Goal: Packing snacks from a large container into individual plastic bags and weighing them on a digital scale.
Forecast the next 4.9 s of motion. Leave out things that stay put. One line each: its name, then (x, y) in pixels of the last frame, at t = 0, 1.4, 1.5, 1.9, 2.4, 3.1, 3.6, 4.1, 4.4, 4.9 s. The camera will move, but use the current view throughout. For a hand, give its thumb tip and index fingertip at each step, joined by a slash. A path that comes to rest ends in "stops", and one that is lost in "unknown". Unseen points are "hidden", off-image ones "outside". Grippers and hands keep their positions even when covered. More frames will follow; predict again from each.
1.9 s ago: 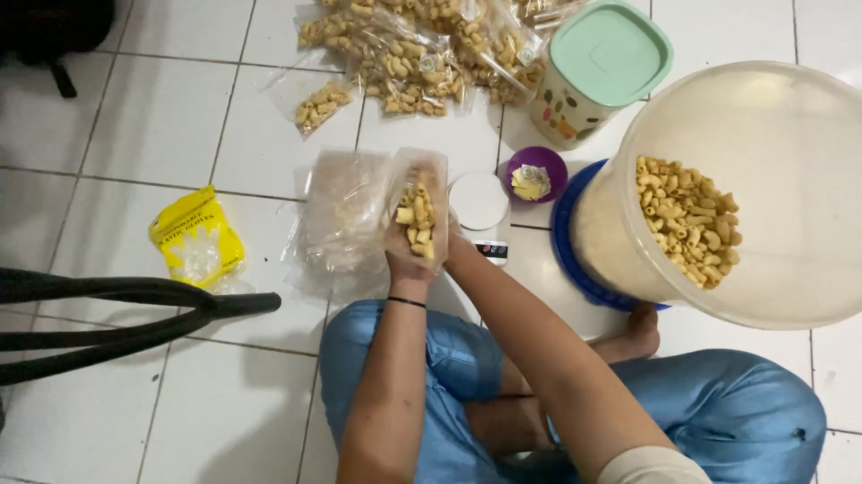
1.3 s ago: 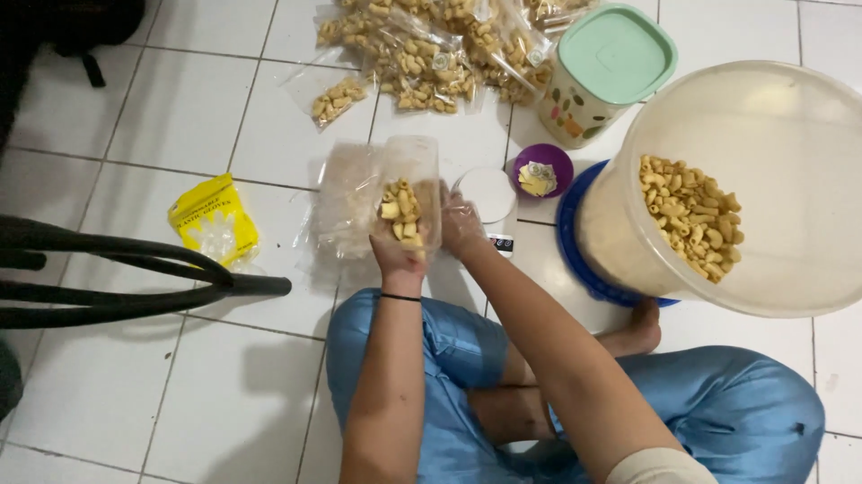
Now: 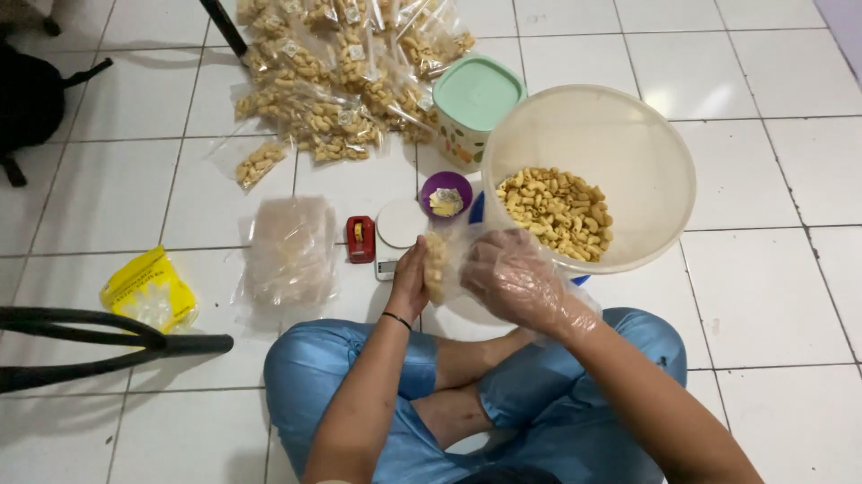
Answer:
clear plastic bag of macaroni snacks: (442, 263) (433, 242) (435, 245) (434, 245) (435, 259) (425, 253) (432, 252) (435, 251) stops
left hand: (419, 233)/(434, 242) (390, 227)/(423, 229) (391, 229)/(424, 230) (389, 232)/(424, 230) (391, 237)/(425, 235) (392, 230)/(429, 228) (390, 229)/(412, 255) (392, 230)/(422, 242) (390, 230)/(423, 240) (394, 227)/(428, 238)
right hand: (460, 284)/(470, 277) (500, 226)/(518, 195) (511, 238)/(521, 202) (532, 210)/(524, 198) (477, 244)/(462, 232) (412, 233)/(396, 210) (521, 231)/(518, 192) (510, 260)/(500, 211) (515, 255)/(520, 215) (468, 211)/(452, 200)

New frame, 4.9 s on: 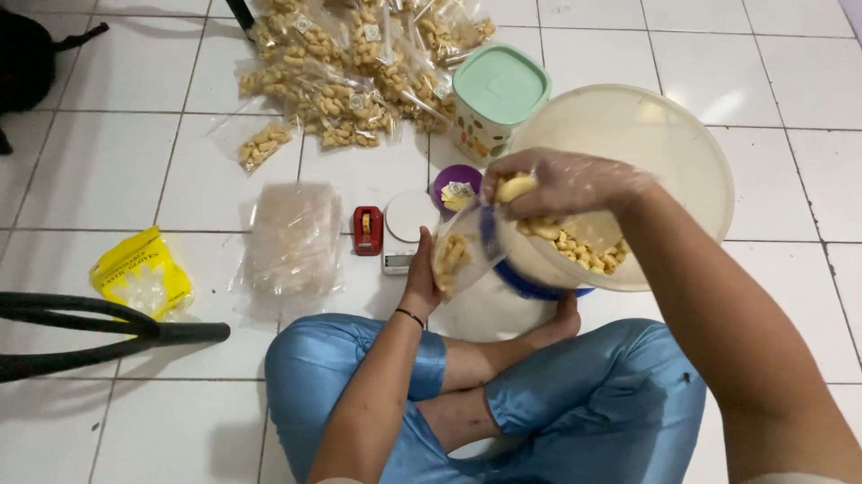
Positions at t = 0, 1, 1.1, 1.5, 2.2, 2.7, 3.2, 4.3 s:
clear plastic bag of macaroni snacks: (462, 253) (447, 243) (447, 243) (426, 243) (434, 247) (445, 256) (454, 244) (461, 263)
single macaroni snack piece: hidden (497, 252) (491, 267) (480, 266) (472, 261) (466, 257) hidden hidden
left hand: (416, 223)/(449, 237) (410, 226)/(447, 227) (412, 232)/(442, 230) (390, 235)/(427, 233) (396, 233)/(426, 244) (397, 236)/(431, 231) (407, 232)/(403, 242) (451, 236)/(452, 244)
right hand: (506, 214)/(487, 200) (492, 232)/(502, 178) (493, 254)/(509, 197) (519, 268)/(534, 233) (465, 276)/(470, 278) (468, 262)/(467, 233) (478, 227)/(469, 230) (482, 232)/(479, 237)

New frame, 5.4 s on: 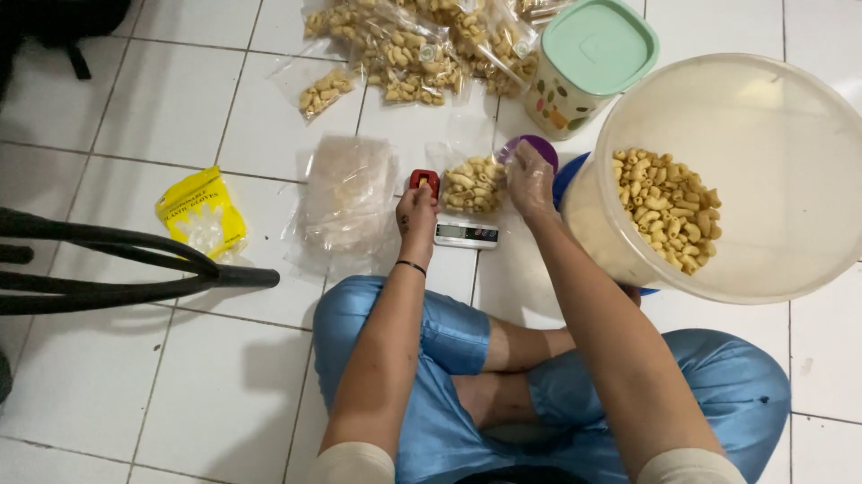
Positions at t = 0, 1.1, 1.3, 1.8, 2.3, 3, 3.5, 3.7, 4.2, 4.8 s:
clear plastic bag of macaroni snacks: (471, 181) (471, 181) (471, 181) (471, 181) (464, 167) (463, 166) (571, 202) (680, 197) (719, 219) (737, 214)
left hand: (424, 186)/(430, 194) (444, 202)/(446, 207) (444, 204)/(446, 206) (446, 206)/(446, 206) (461, 203)/(452, 204) (447, 206)/(444, 208) (538, 204)/(531, 163) (639, 204)/(631, 160) (700, 191)/(659, 185) (690, 159)/(691, 166)
right hand: (510, 162)/(510, 151) (522, 270)/(514, 256) (521, 269)/(515, 256) (510, 199)/(519, 187) (485, 155)/(493, 151) (489, 152)/(489, 154) (622, 171)/(614, 177) (751, 170)/(755, 169) (740, 210)/(741, 191) (816, 175)/(788, 160)

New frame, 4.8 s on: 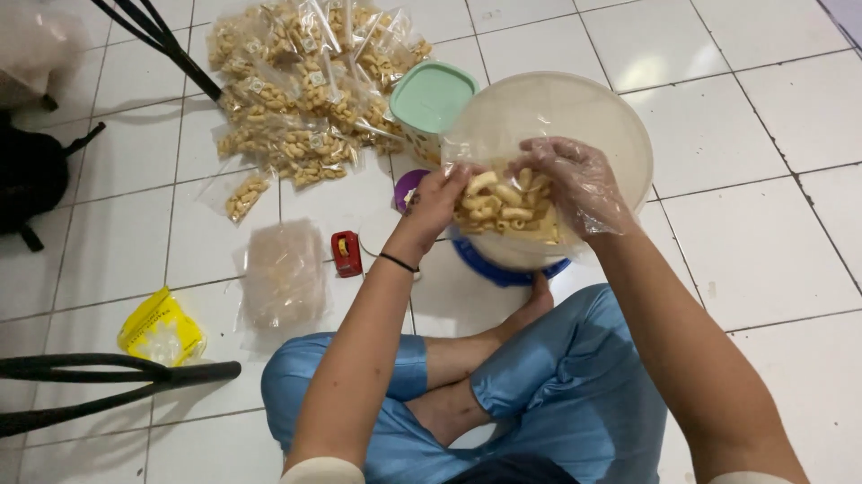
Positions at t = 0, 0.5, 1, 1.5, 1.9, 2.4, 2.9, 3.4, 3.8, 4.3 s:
clear plastic bag of macaroni snacks: (501, 192) (375, 240) (376, 228) (370, 231) (370, 231) (370, 231) (370, 231) (370, 231) (370, 230) (380, 235)
left hand: (471, 163)/(487, 167) (348, 223)/(352, 224) (336, 244)/(341, 244) (337, 249)/(341, 250) (337, 252)/(342, 254) (333, 256)/(340, 258) (333, 255)/(339, 256) (344, 258)/(348, 259) (367, 255)/(366, 258) (375, 246)/(355, 243)
right hand: (530, 150)/(524, 144) (385, 223)/(387, 215) (386, 204)/(389, 211) (410, 206)/(414, 185) (445, 280)/(439, 273) (443, 281)/(435, 276) (445, 280)/(435, 274) (429, 253)/(436, 245) (382, 223)/(399, 230) (402, 240)/(404, 234)

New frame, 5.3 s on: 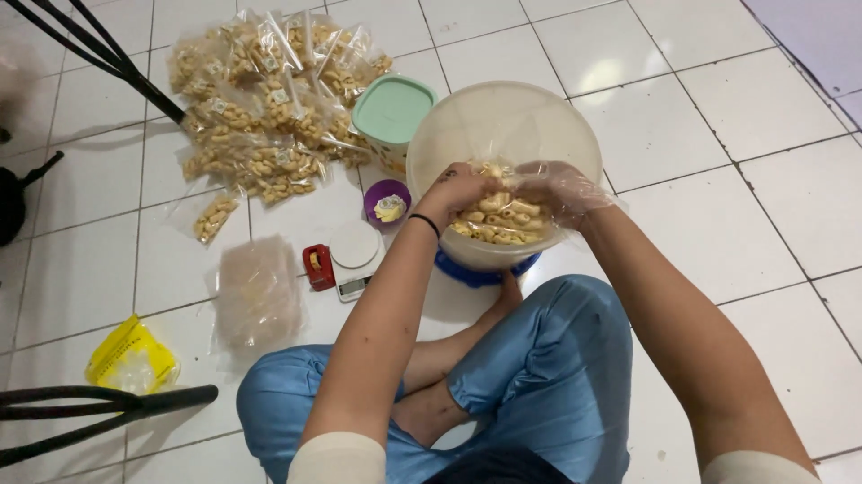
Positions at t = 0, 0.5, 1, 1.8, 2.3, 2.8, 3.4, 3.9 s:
clear plastic bag of macaroni snacks: (500, 196) (507, 193) (501, 195) (404, 215) (336, 256) (341, 246) stops
left hand: (503, 194)/(484, 190) (486, 179)/(486, 192) (473, 154)/(479, 172) (374, 196)/(395, 191) (285, 260)/(302, 262) (292, 269)/(300, 269) (320, 272)/(325, 272) (322, 274)/(327, 274)
right hand: (518, 192)/(522, 168) (518, 184)/(521, 184) (521, 185)/(519, 180) (421, 193)/(421, 189) (342, 226)/(341, 238) (359, 221)/(360, 210) (413, 284)/(403, 279) (413, 293)/(404, 288)

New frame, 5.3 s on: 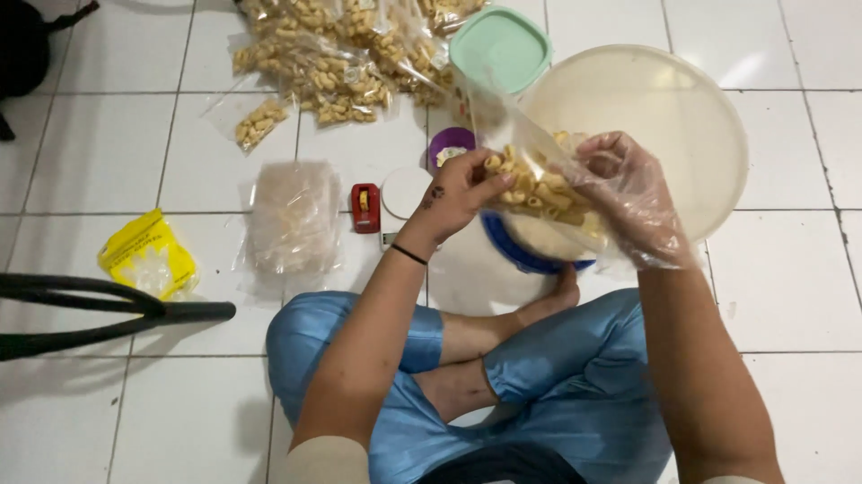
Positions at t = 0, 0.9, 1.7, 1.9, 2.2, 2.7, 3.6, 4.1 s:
clear plastic bag of macaroni snacks: (535, 177) (631, 183) (637, 184) (639, 193) (640, 182) (525, 194) (400, 197) (400, 197)
left hand: (508, 178)/(506, 166) (614, 174)/(604, 153) (607, 159)/(606, 164) (629, 162)/(619, 171) (621, 132)/(615, 148) (488, 163)/(501, 178) (365, 219)/(370, 220) (379, 225)/(383, 227)
right hand: (559, 174)/(580, 147) (647, 184)/(648, 164) (654, 177)/(662, 162) (647, 182)/(645, 163) (677, 150)/(669, 146) (560, 168)/(555, 159) (436, 191)/(450, 173) (468, 263)/(463, 256)

